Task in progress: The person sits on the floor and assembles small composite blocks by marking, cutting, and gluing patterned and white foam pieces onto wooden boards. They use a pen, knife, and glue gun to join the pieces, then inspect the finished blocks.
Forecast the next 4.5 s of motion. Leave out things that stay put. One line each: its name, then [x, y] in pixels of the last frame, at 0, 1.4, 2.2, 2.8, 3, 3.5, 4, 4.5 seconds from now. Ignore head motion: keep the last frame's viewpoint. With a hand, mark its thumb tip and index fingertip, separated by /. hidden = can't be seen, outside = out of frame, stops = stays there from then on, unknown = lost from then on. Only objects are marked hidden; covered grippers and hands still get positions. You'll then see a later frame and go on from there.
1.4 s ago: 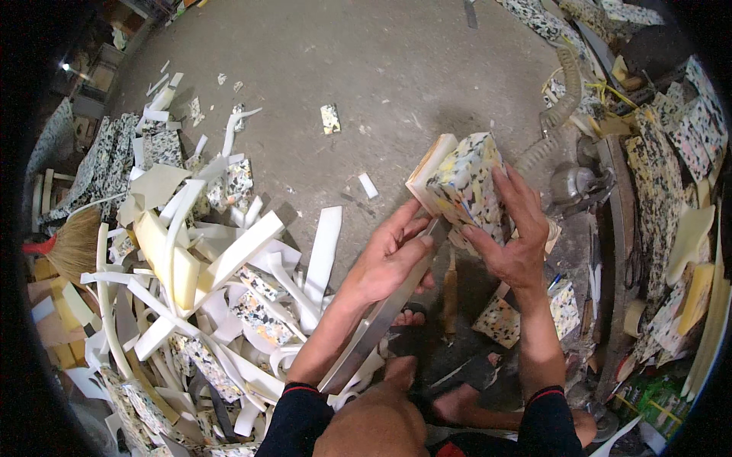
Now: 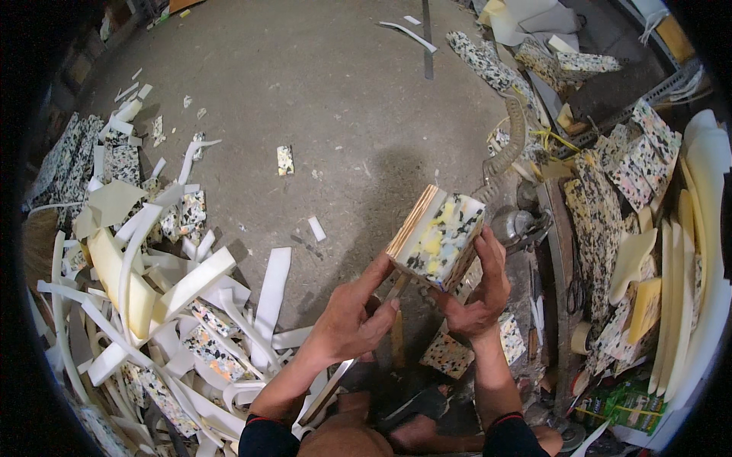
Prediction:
foam-padded wooden board with metal bracket: [435, 238] [345, 188] [407, 153] outside hidden outside outside outside
left hand: [389, 305]/[387, 247] [305, 222]/[317, 212] [350, 249]/[335, 181] unknown
right hand: [434, 284]/[478, 235] [410, 227]/[407, 190] [440, 257]/[481, 186] outside/[643, 449] unknown

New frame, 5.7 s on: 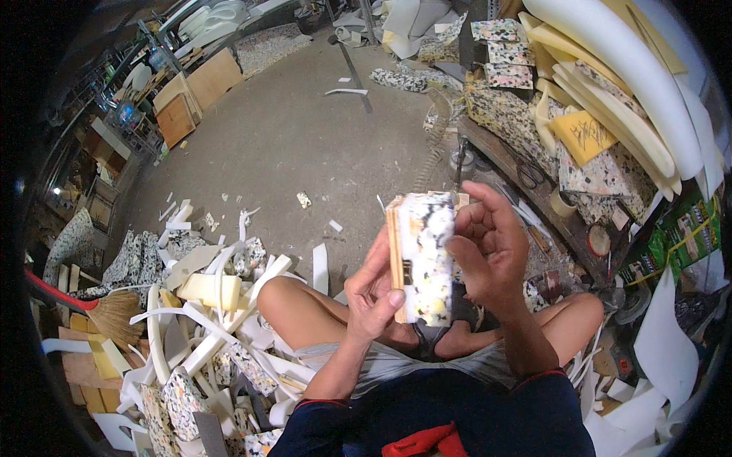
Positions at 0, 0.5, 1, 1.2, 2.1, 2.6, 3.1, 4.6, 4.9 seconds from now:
foam-padded wooden board with metal bracket: [421, 258] [429, 258] [392, 242] [386, 216] [377, 243] [342, 201] [349, 186] [326, 177] [327, 178]
metal glue spray gun with canister: [462, 157] [462, 157] [462, 157] [462, 157] [462, 157] [462, 157] [462, 157] [374, 185] [350, 200]
coiled air hose: [435, 143] [435, 143] [435, 143] [435, 143] [435, 143] [435, 143] [435, 143] [349, 121] [319, 129]
left hand: [404, 293]/[396, 236] [421, 316]/[407, 273] [379, 268]/[365, 213] [341, 215]/[363, 193] [351, 219]/[376, 206] [319, 215]/[344, 200] [370, 225]/[386, 235] [351, 219]/[365, 225] [350, 218]/[365, 225]
right hand: [451, 242]/[466, 194] [461, 294]/[468, 236] [480, 237]/[431, 192] [435, 205]/[427, 179] [380, 220]/[390, 180] [430, 297]/[427, 292] [444, 230]/[450, 223] [397, 186]/[403, 199] [388, 190]/[397, 207]

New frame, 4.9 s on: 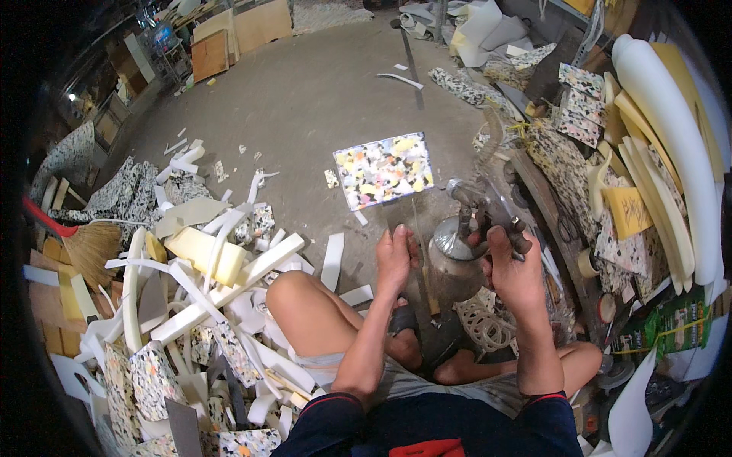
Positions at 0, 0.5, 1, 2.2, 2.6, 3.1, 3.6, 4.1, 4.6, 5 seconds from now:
foam-padded wooden board with metal bracket: [384, 171] [389, 173] [390, 173] [396, 179] [378, 173] [352, 183] [395, 185] [396, 221] [450, 261] [453, 261]
speckled foam rectangle: [472, 311] [472, 311] [472, 311] [472, 311] [472, 311] [472, 311] [469, 297] [506, 288] [524, 270] [504, 268]
metal glue spray gun with canister: [467, 232] [440, 256] [435, 277] [476, 267] [519, 237] [525, 215] stops
coiled air hose: [492, 143] [427, 149] [454, 166] [501, 158] [491, 199] [473, 221] [517, 172] stops
left hand: [400, 224]/[410, 235] [403, 225]/[410, 234] [404, 231]/[407, 230] [410, 230]/[416, 240] [399, 232]/[399, 228] [370, 225]/[363, 212] [388, 223]/[384, 213] [372, 258]/[378, 246] [433, 315]/[438, 282] [440, 313]/[443, 280]
right hand: [487, 225]/[478, 239] [471, 252]/[456, 248] [465, 279]/[446, 271] [511, 274]/[487, 270] [541, 227]/[535, 228] [526, 221]/[536, 219] [469, 318]/[478, 296] [501, 312]/[509, 274] [514, 305]/[534, 250] [504, 301]/[521, 246]

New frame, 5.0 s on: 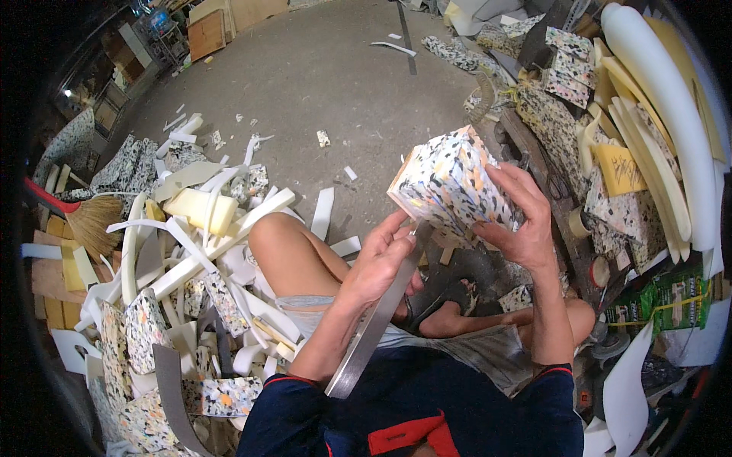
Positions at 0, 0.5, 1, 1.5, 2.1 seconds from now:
speckled foam rectangle: [469, 183] [455, 181] [457, 183] [459, 164] [459, 171]
left hand: [412, 239]/[418, 210] [410, 238]/[417, 209] [404, 235]/[415, 216] [391, 204]/[404, 205] [393, 209]/[410, 211]
right hand: [479, 230]/[490, 170] [468, 227]/[478, 167] [458, 218]/[464, 165] [442, 190]/[454, 150] [441, 196]/[455, 158]

